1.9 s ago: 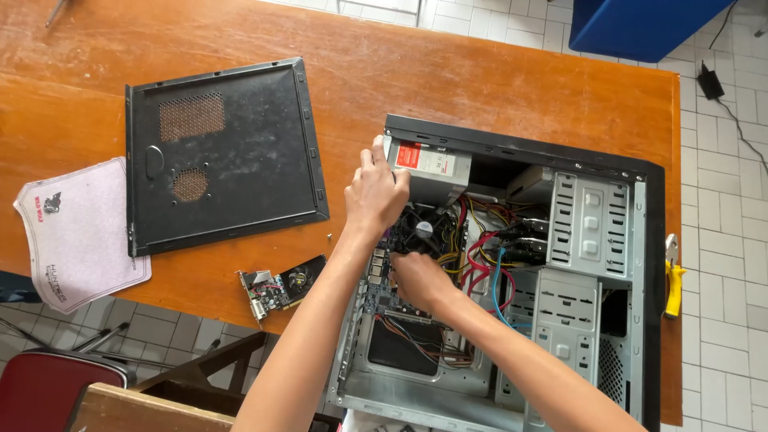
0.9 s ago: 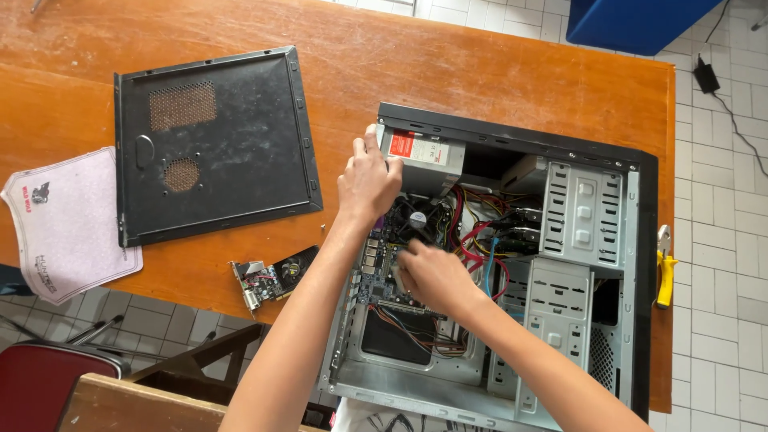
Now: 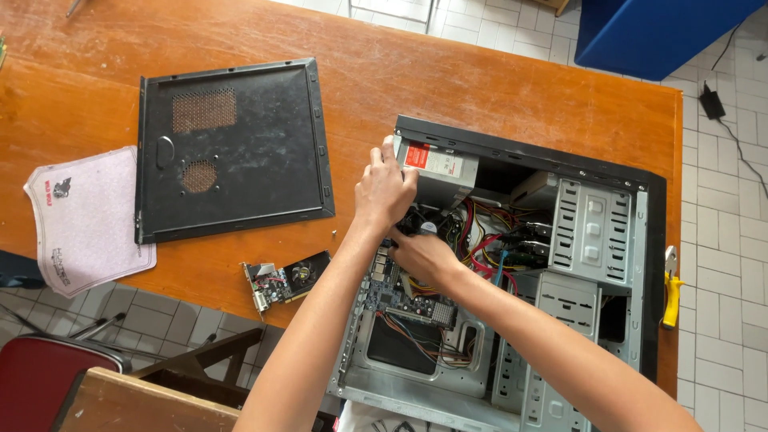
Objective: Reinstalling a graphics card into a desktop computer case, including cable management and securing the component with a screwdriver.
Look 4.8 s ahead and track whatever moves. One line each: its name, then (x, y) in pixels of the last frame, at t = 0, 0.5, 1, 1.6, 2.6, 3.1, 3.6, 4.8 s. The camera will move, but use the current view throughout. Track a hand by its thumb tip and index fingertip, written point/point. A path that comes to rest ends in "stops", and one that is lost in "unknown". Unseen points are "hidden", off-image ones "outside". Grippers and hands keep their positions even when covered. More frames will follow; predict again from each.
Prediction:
yellow and black power cable: hidden hidden hidden (496, 246) (490, 270) stops
red, yellow and black power lead with white plug: (418, 288) (418, 288) (418, 288) (418, 288) (441, 286) (406, 278) (401, 276) (398, 269)
right hand: (407, 254)/(394, 250) (400, 251)/(393, 253) (401, 241)/(403, 243) (456, 298)/(460, 292) (428, 317)/(407, 301) (400, 295)/(403, 260) (399, 288)/(399, 260) (393, 280)/(397, 262)

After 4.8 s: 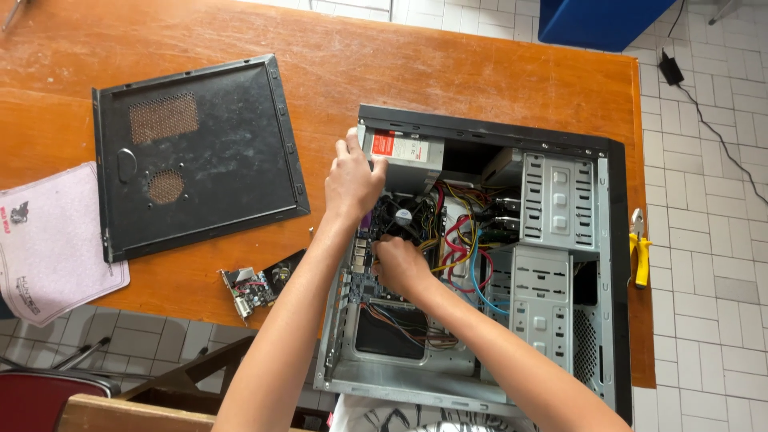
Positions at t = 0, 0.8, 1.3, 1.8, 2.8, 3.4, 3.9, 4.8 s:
yellow and black power cable: (466, 252) (426, 271) (426, 257) (425, 249) (416, 252) (447, 235) (453, 230) (451, 229)
right hand: (375, 270)/(377, 251) (420, 241)/(412, 238) (436, 233)/(430, 221) (410, 308)/(406, 299) (388, 225)/(385, 224) (381, 243)/(380, 242) (379, 241)/(377, 238) (388, 237)/(375, 241)

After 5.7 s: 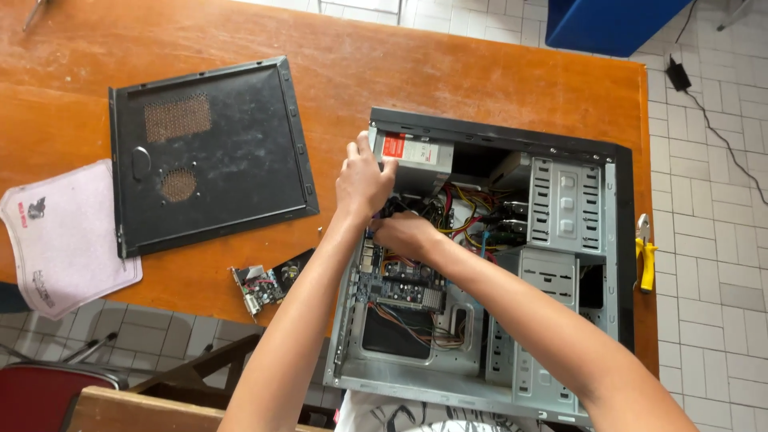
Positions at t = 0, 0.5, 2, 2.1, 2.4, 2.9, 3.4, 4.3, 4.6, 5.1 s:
yellow and black power cable: (449, 232) (413, 240) (421, 248) stops
red SATA cables: (463, 246) (463, 246) (463, 246) (463, 246) (463, 246) (463, 246) (479, 263) stops
left hand: (390, 162)/(367, 137) (388, 164)/(367, 140) (461, 306)/(475, 258) (460, 308)/(476, 258) (462, 310)/(475, 254) (468, 309)/(477, 257) (463, 241)/(471, 215) (486, 244)/(481, 232) (477, 239)/(483, 232) (466, 250)/(484, 235)
right hand: (390, 238)/(388, 245) (433, 236)/(436, 233) (599, 308)/(632, 268) (599, 308)/(631, 268) (607, 315)/(631, 268) (599, 309)/(632, 270) (598, 308)/(636, 271) (591, 298)/(628, 267) stops

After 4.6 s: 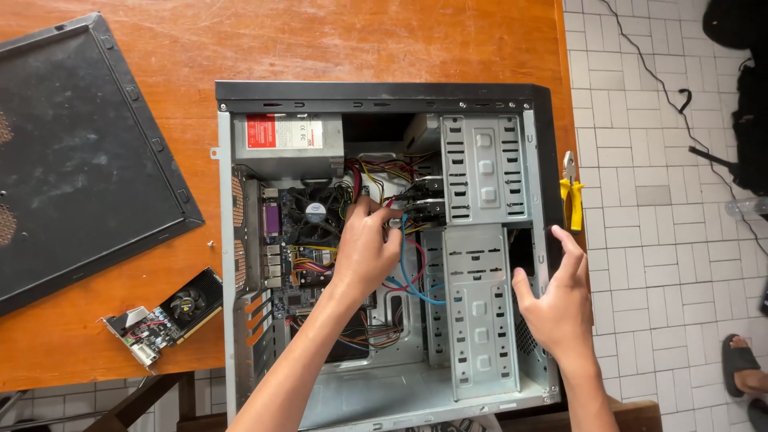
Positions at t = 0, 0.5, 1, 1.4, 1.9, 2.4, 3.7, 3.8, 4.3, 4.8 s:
red SATA cables: (412, 246) (409, 246) (409, 243) (401, 235) (389, 243) (389, 246) (385, 253) stops
screwdriver with red and black handle: (578, 235) (578, 235) (578, 235) (578, 235) (578, 235) (578, 235) (602, 273) (617, 272) (564, 214) (564, 214)
left hand: (392, 227)/(400, 214) (382, 241)/(403, 216) (391, 225)/(401, 211) (386, 219)/(392, 196) (389, 207)/(397, 189) (379, 269)/(383, 247) (368, 293)/(365, 293) (368, 297)/(367, 291) (377, 297)/(374, 268) (370, 297)/(376, 266)
right hand: (521, 275)/(556, 234) (519, 277)/(555, 231) (518, 278)/(555, 231) (517, 278)/(555, 232) (518, 279)/(556, 233) (544, 256)/(540, 240) (605, 293)/(605, 260) (608, 289)/(618, 265) (549, 285)/(557, 264) (542, 277)/(550, 256)

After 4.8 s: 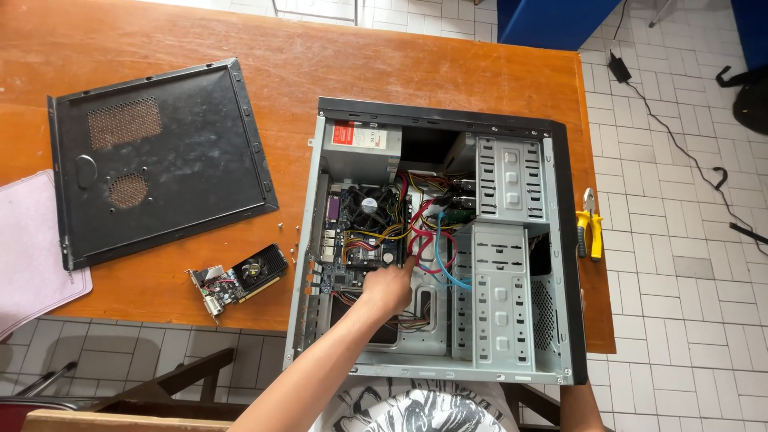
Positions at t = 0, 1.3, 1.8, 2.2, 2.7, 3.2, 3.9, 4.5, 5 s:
thin multicolored wires with small black connector: hidden hidden hidden hidden hidden hidden hidden (409, 326) (396, 292)
left hand: (404, 287)/(411, 263) (384, 323)/(382, 312) (387, 318)/(392, 303) (385, 320)/(389, 303) (379, 317)/(393, 299) (388, 320)/(394, 298) (377, 289)/(387, 279) (313, 213)/(305, 173) (312, 211)/(307, 177)
right hand: (563, 297)/(571, 278) (559, 309)/(562, 289) (561, 294)/(565, 280) (561, 279)/(563, 268) (614, 262)/(616, 250) (602, 269)/(596, 261) (589, 269)/(588, 265) (395, 302)/(394, 298) (410, 307)/(403, 301)

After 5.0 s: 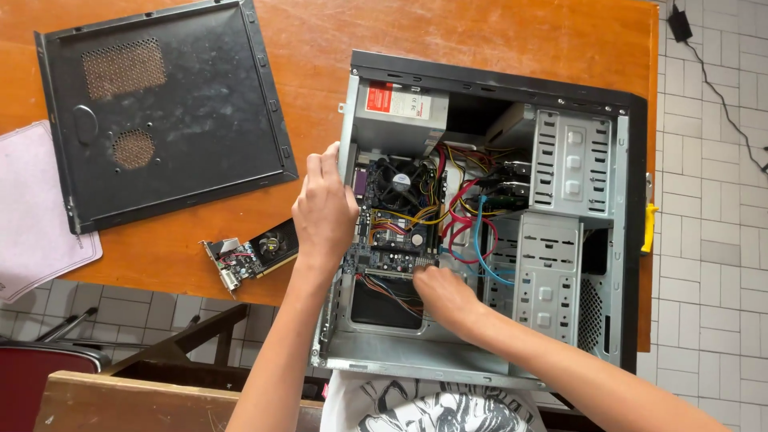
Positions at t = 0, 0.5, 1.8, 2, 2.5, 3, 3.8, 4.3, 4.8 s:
thin multicolored wires with small black connector: (422, 276) (423, 286) (466, 277) (469, 278) (463, 285) (444, 285) (419, 279) stops
right hand: (436, 293)/(429, 286) (422, 291)/(426, 281) (468, 264)/(459, 268) (471, 265)/(463, 269) (465, 276)/(458, 276) (445, 287)/(443, 286) (423, 283)/(423, 278) stops

